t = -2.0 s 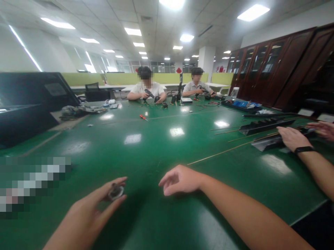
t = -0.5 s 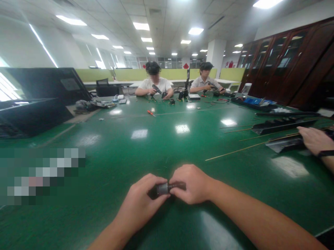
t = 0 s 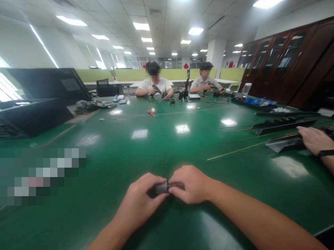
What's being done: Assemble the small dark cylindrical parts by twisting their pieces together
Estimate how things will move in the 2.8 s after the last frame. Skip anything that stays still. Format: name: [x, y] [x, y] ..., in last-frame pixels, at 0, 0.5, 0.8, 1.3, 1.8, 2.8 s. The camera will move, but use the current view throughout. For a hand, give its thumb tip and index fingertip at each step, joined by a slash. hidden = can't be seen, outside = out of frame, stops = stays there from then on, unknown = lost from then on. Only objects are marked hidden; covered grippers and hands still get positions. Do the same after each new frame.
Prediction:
small dark cylindrical part with grey collar: [163, 187] [162, 188] [162, 187] [160, 186] [159, 184] [157, 182]
left hand: [165, 192]/[166, 185] [165, 191]/[166, 185] [164, 190]/[165, 184] [162, 189]/[163, 182] [161, 188]/[161, 181] [157, 185]/[157, 177]
right hand: [170, 192]/[172, 191] [170, 192]/[173, 192] [170, 193]/[171, 189] [170, 190]/[171, 188] [171, 188]/[170, 185] [172, 183]/[172, 182]

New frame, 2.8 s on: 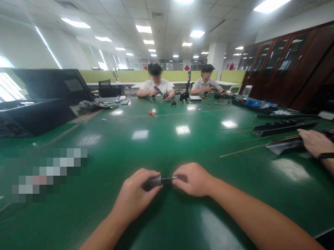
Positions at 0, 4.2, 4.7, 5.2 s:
right hand: [174, 183]/[174, 182] [166, 205]/[160, 199] [166, 206]/[161, 199] [167, 198]/[162, 192]

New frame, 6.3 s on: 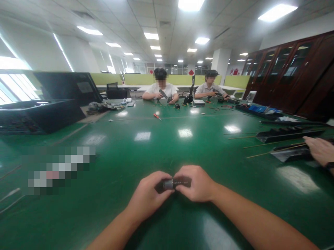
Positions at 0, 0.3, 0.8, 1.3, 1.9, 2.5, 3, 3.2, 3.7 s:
left hand: [171, 189]/[171, 182] [172, 189]/[172, 183] [171, 190]/[172, 183] [170, 190]/[171, 183] [169, 189]/[171, 182] [169, 188]/[170, 181] [167, 187]/[168, 179] [167, 186]/[167, 178] [165, 185]/[166, 177]

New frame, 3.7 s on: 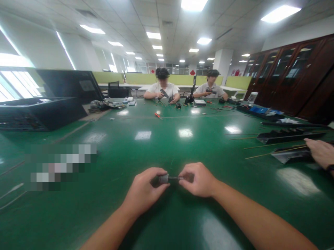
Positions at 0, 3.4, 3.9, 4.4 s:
small dark cylindrical part with grey collar: [166, 179] hidden [56, 235] hidden
right hand: [181, 183]/[180, 181] [174, 214]/[166, 201] [174, 216]/[166, 202] [173, 204]/[167, 190]

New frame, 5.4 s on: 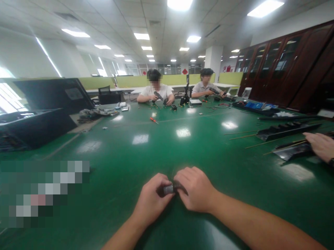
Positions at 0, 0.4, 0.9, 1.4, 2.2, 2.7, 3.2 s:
right hand: [180, 190]/[177, 185] [181, 188]/[178, 186] [178, 190]/[175, 188] [179, 195]/[176, 193] [178, 194]/[177, 193] stops

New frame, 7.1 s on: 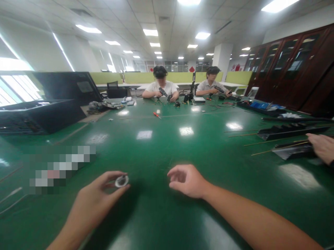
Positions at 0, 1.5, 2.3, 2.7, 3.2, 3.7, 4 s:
small dark cylindrical part with grey collar: [121, 181] [164, 183] [164, 182] stops
left hand: [138, 181]/[134, 173] [166, 188]/[166, 179] [165, 187]/[165, 178] [165, 186]/[165, 178] [164, 186]/[164, 177] stops

